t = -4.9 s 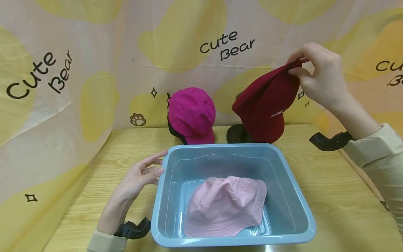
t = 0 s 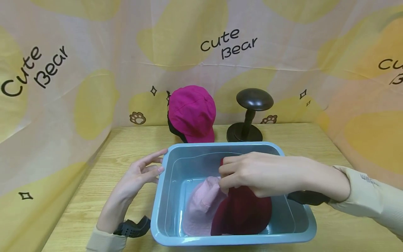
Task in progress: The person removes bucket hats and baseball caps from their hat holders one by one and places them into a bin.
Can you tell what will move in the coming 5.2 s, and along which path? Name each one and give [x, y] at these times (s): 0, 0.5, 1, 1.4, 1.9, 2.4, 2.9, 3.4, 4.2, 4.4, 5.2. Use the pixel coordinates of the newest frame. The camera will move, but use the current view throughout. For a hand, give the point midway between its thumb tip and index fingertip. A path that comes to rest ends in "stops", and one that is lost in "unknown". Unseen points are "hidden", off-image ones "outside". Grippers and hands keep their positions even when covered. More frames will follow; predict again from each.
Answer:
dark red baseball cap: [243, 209] [239, 209] [236, 208] [235, 206] [228, 203] [225, 204] [224, 205] stops
right hand: [233, 186] [216, 197] [205, 192] [228, 193] [228, 202] [223, 204] [218, 203] [213, 204] [211, 189] [210, 184] [205, 157]

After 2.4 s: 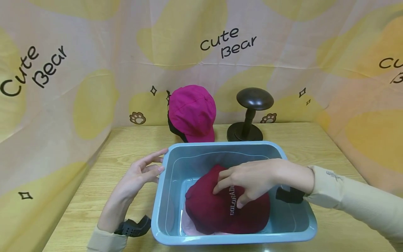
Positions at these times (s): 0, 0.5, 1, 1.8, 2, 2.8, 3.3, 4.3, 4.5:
right hand: [224, 203] [218, 202] [213, 203] [212, 187] [211, 182] [205, 155] [207, 136] [209, 108] [208, 105]

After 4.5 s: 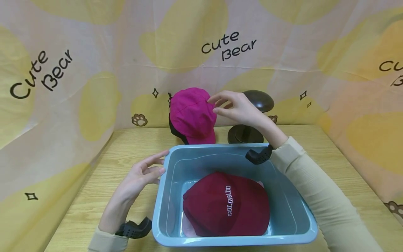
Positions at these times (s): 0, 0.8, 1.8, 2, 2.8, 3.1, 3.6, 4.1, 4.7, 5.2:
right hand: [209, 106] [203, 102] [202, 98] [201, 100] [202, 101] [203, 101] [204, 98] [204, 94] [203, 91] [203, 85]

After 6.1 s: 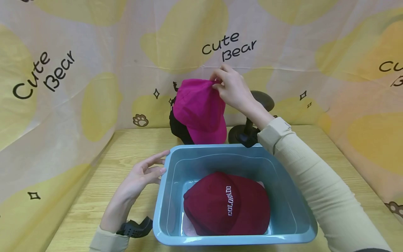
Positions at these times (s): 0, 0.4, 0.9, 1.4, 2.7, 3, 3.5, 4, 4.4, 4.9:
magenta baseball cap: [200, 110] [203, 109] [204, 109] [212, 108] [223, 99] [220, 103] [225, 120] [231, 133] [238, 149] [244, 163]
right hand: [210, 82] [213, 82] [214, 79] [223, 77] [230, 65] [233, 66] [243, 71] [251, 85] [256, 103] [260, 121]

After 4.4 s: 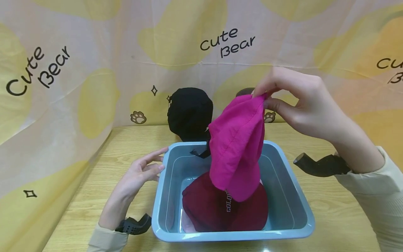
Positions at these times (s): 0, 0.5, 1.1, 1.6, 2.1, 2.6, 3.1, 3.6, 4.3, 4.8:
magenta baseball cap: [237, 146] [243, 160] [253, 167] [264, 173] [261, 182] [249, 190] [241, 195] [236, 198] [234, 199] [232, 199]
right hand: [256, 100] [260, 119] [269, 135] [279, 143] [276, 155] [258, 161] [236, 164] [221, 169] [209, 174] [205, 174]

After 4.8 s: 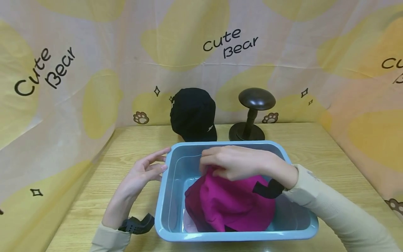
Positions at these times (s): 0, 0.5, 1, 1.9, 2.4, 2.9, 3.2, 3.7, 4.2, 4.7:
right hand: [208, 175] [215, 181] [211, 188] [211, 170] [208, 151] [205, 134] [204, 125] [203, 112] [203, 106] [199, 102]

